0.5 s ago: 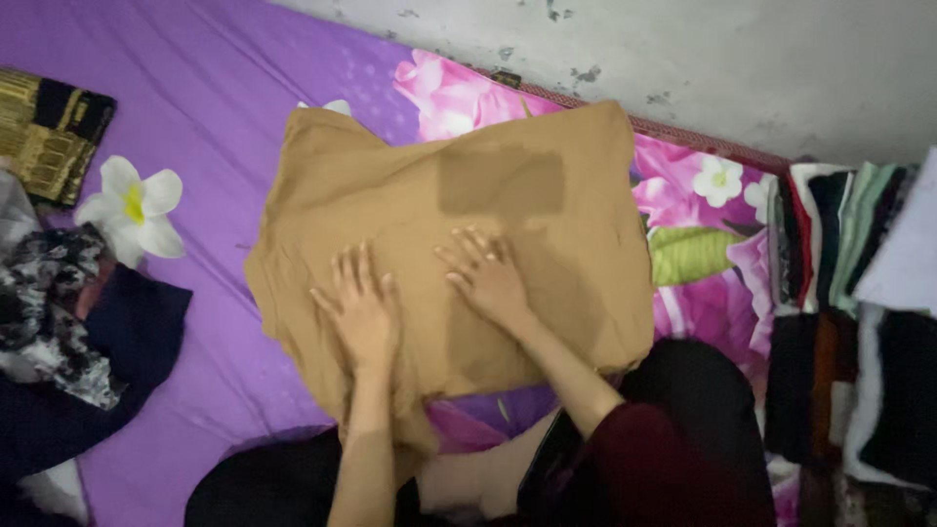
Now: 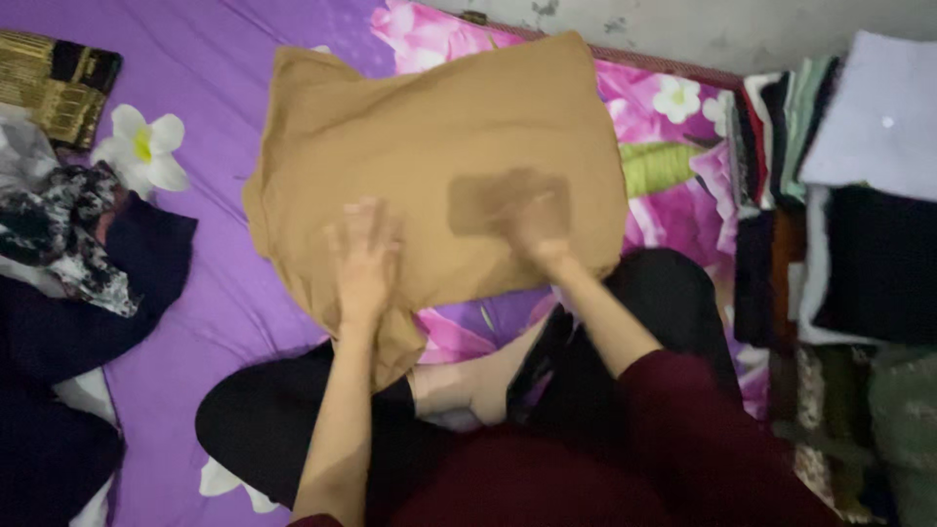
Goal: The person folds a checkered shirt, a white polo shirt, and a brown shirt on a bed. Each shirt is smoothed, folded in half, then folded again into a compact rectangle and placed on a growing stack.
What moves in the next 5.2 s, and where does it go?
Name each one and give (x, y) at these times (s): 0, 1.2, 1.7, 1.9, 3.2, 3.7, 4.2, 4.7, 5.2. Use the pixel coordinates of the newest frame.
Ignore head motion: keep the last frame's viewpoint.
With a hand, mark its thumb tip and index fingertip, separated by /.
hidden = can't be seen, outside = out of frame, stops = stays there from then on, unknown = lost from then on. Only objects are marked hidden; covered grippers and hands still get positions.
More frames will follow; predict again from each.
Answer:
brown shirt: (436, 183) (451, 151) (438, 157) (435, 154) (433, 182) (435, 189) (425, 187) (438, 187) (430, 184)
left hand: (392, 253)/(388, 221) (281, 208)/(289, 213) (289, 229)/(283, 240) (292, 238)/(282, 244) (273, 274)/(274, 282) (287, 296)/(273, 298) (317, 256)/(303, 255) (378, 243)/(333, 225) (383, 240)/(373, 220)
right hand: (511, 211)/(513, 179) (634, 145)/(630, 141) (596, 166)/(607, 164) (599, 166)/(610, 167) (622, 206)/(617, 202) (601, 215)/(619, 213) (489, 184)/(496, 179) (378, 184)/(387, 177) (434, 260)/(419, 249)

